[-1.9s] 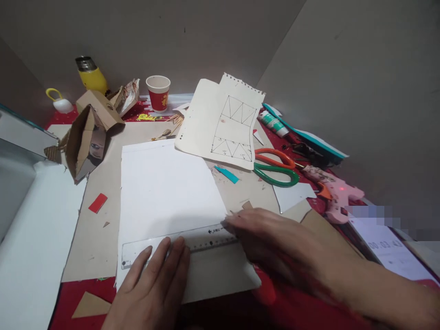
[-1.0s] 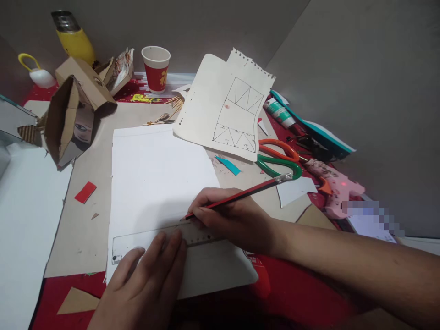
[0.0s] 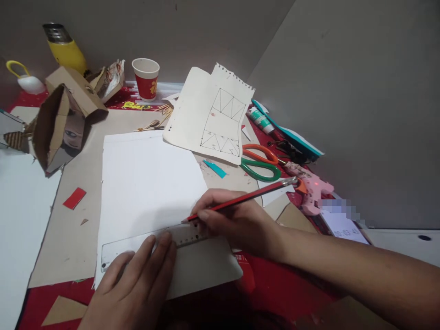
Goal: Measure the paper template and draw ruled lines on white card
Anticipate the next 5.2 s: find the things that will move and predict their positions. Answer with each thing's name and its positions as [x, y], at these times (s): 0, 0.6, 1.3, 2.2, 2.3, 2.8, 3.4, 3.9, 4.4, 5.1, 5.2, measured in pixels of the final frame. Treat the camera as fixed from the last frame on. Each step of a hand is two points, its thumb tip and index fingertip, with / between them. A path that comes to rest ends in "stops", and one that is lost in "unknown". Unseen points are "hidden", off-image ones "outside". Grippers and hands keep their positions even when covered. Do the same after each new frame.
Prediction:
red and black pencil: [239, 200] [217, 198] [219, 198] [215, 210] [216, 210] [223, 200] [246, 195] [268, 191] [259, 281] [220, 287] [219, 284]
clear plastic ruler: [162, 243] [160, 244] [161, 243] [162, 243] [161, 244] [160, 244] [163, 242] [163, 242] [160, 243] [144, 246] [142, 247]
left hand: [172, 301]/[175, 250] [175, 308]/[174, 253] [181, 311]/[176, 254] [175, 310]/[178, 253] [173, 309]/[178, 253] [174, 308]/[178, 252] [174, 310]/[177, 252] [175, 307]/[177, 250] [167, 310]/[174, 253] [153, 313]/[150, 255] [152, 313]/[149, 256]
right hand: [196, 213]/[196, 217] [178, 216]/[182, 220] [178, 216]/[184, 221] [179, 225]/[178, 232] [180, 224]/[178, 231] [188, 220]/[189, 226] [206, 213]/[212, 220] [220, 206]/[227, 214] [221, 254]/[197, 241] [199, 267]/[168, 250] [196, 266]/[167, 249]

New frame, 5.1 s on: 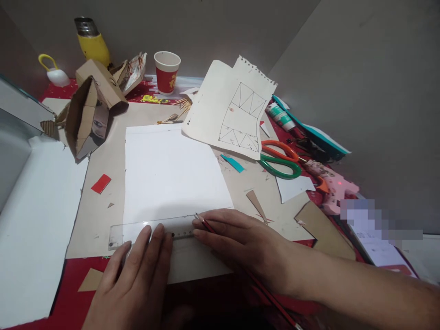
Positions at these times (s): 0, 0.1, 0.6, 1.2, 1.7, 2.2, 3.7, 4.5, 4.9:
red and black pencil: [244, 270] [243, 268] [238, 263] [291, 222] [303, 187] [300, 205] [164, 198] [192, 193] [213, 189]
left hand: [173, 291]/[171, 239] [172, 291]/[170, 239] [175, 288]/[170, 241] [176, 289]/[170, 242] [172, 282]/[169, 234] [172, 284]/[169, 237] [178, 291]/[168, 246] stops
right hand: [221, 252]/[191, 234] [218, 251]/[189, 234] [218, 250]/[190, 234] [230, 205]/[203, 189] [249, 175]/[223, 173] [246, 193]/[220, 189] [143, 224]/[140, 227] [170, 217]/[170, 222] [186, 212]/[187, 219]

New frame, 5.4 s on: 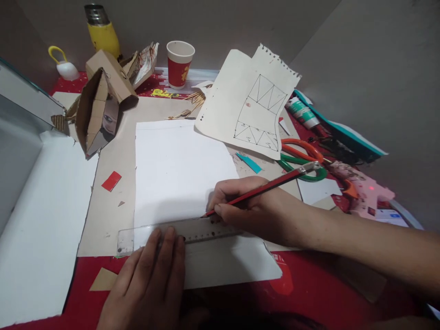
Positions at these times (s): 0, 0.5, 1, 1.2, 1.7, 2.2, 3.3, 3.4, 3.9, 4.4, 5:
red and black pencil: [260, 190] [337, 223] outside [341, 239] [360, 201] [335, 196] [265, 211] [263, 211] [297, 196] [330, 187] [276, 209]
clear plastic ruler: [179, 233] [180, 239] [183, 250] [180, 250] [185, 241] [194, 233] [196, 237] stops
white card sheet: [190, 194] [190, 194] [190, 194] [190, 194] [190, 194] [187, 204] stops
left hand: [192, 297]/[182, 243] [186, 287]/[181, 247] [188, 298]/[188, 255] [188, 292]/[190, 251] [196, 302]/[200, 247] [213, 297]/[216, 240] [225, 299]/[218, 241] [227, 300]/[217, 239] [224, 302]/[217, 243] [220, 295]/[215, 246] [222, 295]/[216, 243]
right hand: [220, 211]/[217, 221] [255, 198]/[233, 199] [298, 244]/[257, 225] [264, 236]/[233, 222] [292, 183]/[272, 184] [279, 188]/[260, 190] [218, 222]/[215, 229] [219, 222]/[215, 229] [232, 203]/[229, 210] [257, 194]/[257, 201] [228, 218]/[222, 222]

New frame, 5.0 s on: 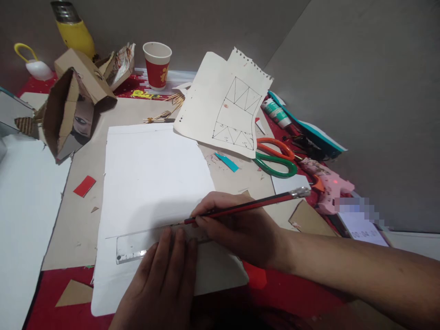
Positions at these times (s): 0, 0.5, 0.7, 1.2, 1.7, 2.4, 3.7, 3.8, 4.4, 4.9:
red and black pencil: [242, 207] [229, 209] [228, 209] [301, 171] [304, 185] [261, 197] [222, 205] [224, 205] [237, 201] [253, 196]
right hand: [199, 219]/[194, 223] [191, 222]/[184, 226] [191, 224]/[185, 228] [230, 181]/[231, 186] [242, 189]/[244, 197] [213, 210]/[212, 214] [193, 220]/[189, 226] [194, 222]/[191, 227] [202, 220]/[202, 225] [212, 217]/[215, 221]

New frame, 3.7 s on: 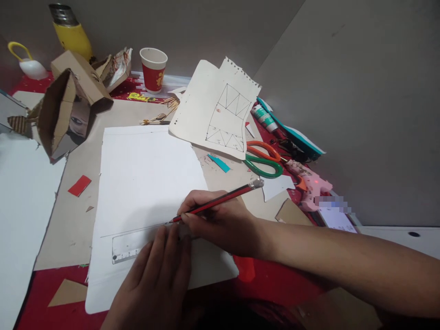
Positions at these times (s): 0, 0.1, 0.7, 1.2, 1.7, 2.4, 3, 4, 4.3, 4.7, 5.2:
red and black pencil: [214, 203] [216, 203] [228, 199] [242, 194] [259, 191] [290, 207] [281, 227] [275, 240] [232, 250] [245, 254] [277, 205]
clear plastic ruler: [170, 238] [171, 238] [171, 237] [172, 236] [172, 236] [172, 240] [171, 241] [166, 257] [165, 264] [165, 264] [170, 250]
left hand: [197, 293]/[189, 241] [198, 292]/[188, 239] [191, 290]/[189, 241] [191, 289]/[189, 240] [191, 294]/[189, 243] [191, 290]/[187, 245] [192, 292]/[188, 241] [180, 290]/[182, 252] unknown
right hand: [187, 218]/[183, 223] [188, 219]/[185, 224] [196, 217]/[196, 222] [205, 214]/[208, 218] [216, 207]/[223, 215] [231, 199]/[221, 200] [219, 209]/[210, 204] [247, 216]/[229, 194] [208, 222]/[193, 197] [240, 295]/[211, 257] [224, 215]/[226, 220]

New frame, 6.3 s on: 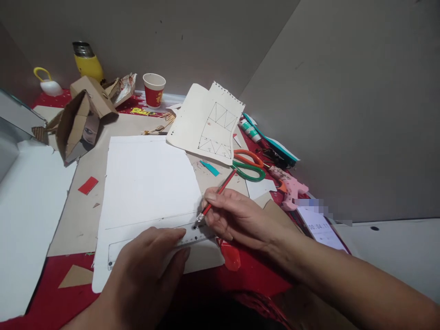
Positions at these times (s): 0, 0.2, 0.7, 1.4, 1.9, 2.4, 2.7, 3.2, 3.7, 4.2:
red and black pencil: [215, 197] [212, 206] [257, 198] [214, 234] [205, 226] [256, 206] [275, 228] [209, 218] [279, 201] [237, 201]
clear plastic ruler: [164, 241] [164, 241] [164, 241] [165, 242] [165, 242] [167, 241] [168, 243] [170, 231] [175, 227] [177, 230]
left hand: [182, 244]/[187, 233] [194, 248]/[196, 256] [185, 261]/[180, 281] [186, 270]/[181, 235] [187, 270]/[181, 237] [166, 260]/[179, 233] [168, 268]/[184, 243] [167, 283]/[175, 239] [182, 285]/[178, 231] [190, 286]/[182, 236]
right hand: [204, 193]/[209, 207] [196, 214]/[202, 226] [239, 201]/[231, 215] [204, 224]/[186, 213] [191, 221]/[172, 217] [243, 213]/[227, 182] [256, 204]/[234, 203] [211, 230]/[199, 211] [241, 199]/[228, 196] [208, 203]/[203, 199]

